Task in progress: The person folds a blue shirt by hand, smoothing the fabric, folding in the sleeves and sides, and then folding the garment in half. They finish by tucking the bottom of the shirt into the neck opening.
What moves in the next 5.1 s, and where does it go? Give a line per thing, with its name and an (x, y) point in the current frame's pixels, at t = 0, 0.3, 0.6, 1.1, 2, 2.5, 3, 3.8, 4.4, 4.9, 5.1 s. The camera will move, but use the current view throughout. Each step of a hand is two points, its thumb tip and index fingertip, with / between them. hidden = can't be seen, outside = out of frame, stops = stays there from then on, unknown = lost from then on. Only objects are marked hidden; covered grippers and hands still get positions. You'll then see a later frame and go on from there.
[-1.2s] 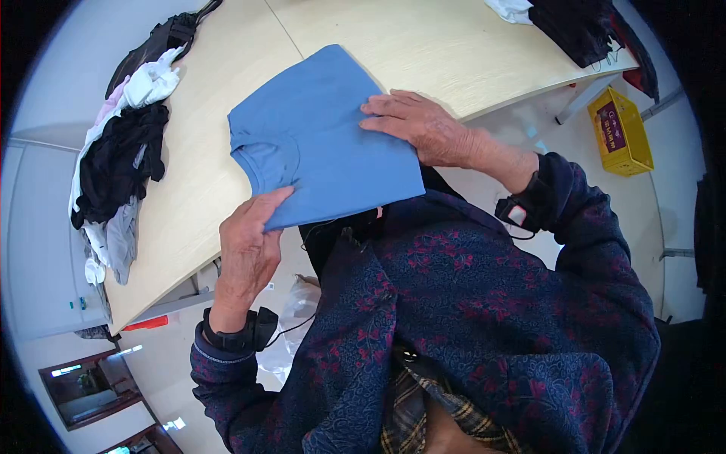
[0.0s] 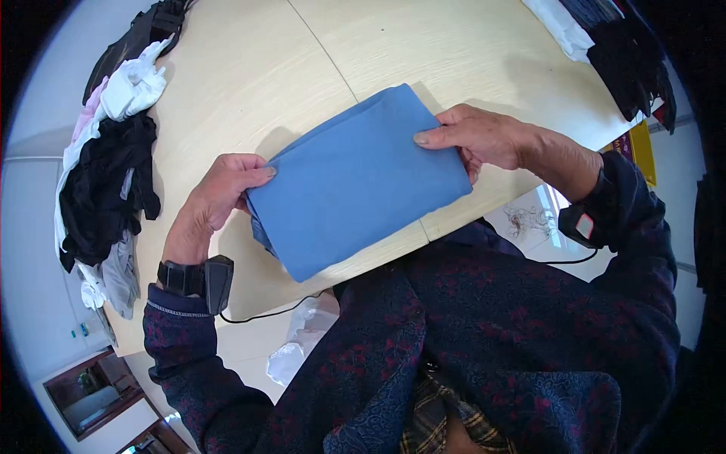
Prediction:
blue shirt: (355, 182) (353, 179) (344, 170) (344, 170) (344, 170) (344, 170) (344, 170) (346, 186) (316, 158) (346, 175) (353, 171)
left hand: (273, 169)/(274, 180) (269, 164)/(268, 174) (303, 205)/(268, 166) (365, 229)/(317, 171) (411, 220)/(363, 147) (464, 174)/(436, 112) (440, 177)/(416, 112) (287, 195)/(270, 176) (241, 213)/(215, 201) (327, 286)/(318, 268) (345, 270)/(320, 228)
right hand: (417, 134)/(426, 155) (418, 126)/(432, 141) (436, 143)/(429, 101) (376, 205)/(351, 147) (457, 90)/(430, 72) (409, 69)/(400, 57) (424, 62)/(403, 56) (393, 126)/(389, 101) (405, 105)/(401, 84) (452, 212)/(435, 183) (463, 164)/(445, 124)

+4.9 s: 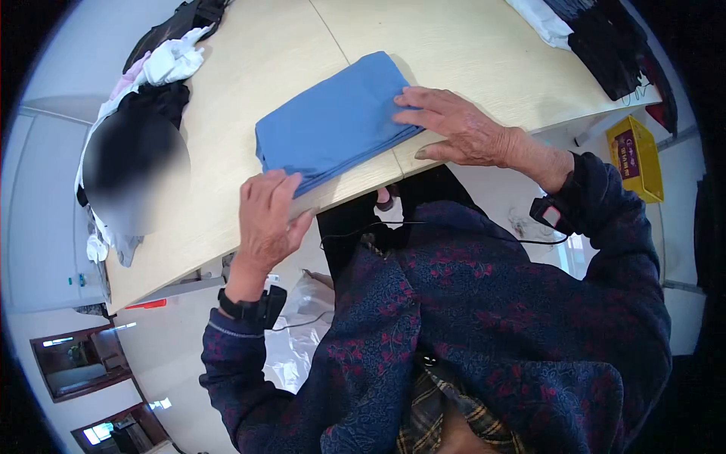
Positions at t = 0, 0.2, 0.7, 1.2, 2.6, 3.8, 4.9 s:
left hand: (306, 203)/(298, 174) (321, 179)/(303, 134) (375, 149)/(365, 92) (415, 115)/(391, 57) (426, 85)/(413, 48) (405, 119)/(406, 100) (370, 160)/(316, 120)
right hand: (421, 144)/(401, 113) (417, 88)/(404, 64) (395, 77)/(382, 67) (410, 26)/(401, 26) (402, 18)/(400, 17) (403, 27)/(401, 21) (357, 110)/(344, 62)

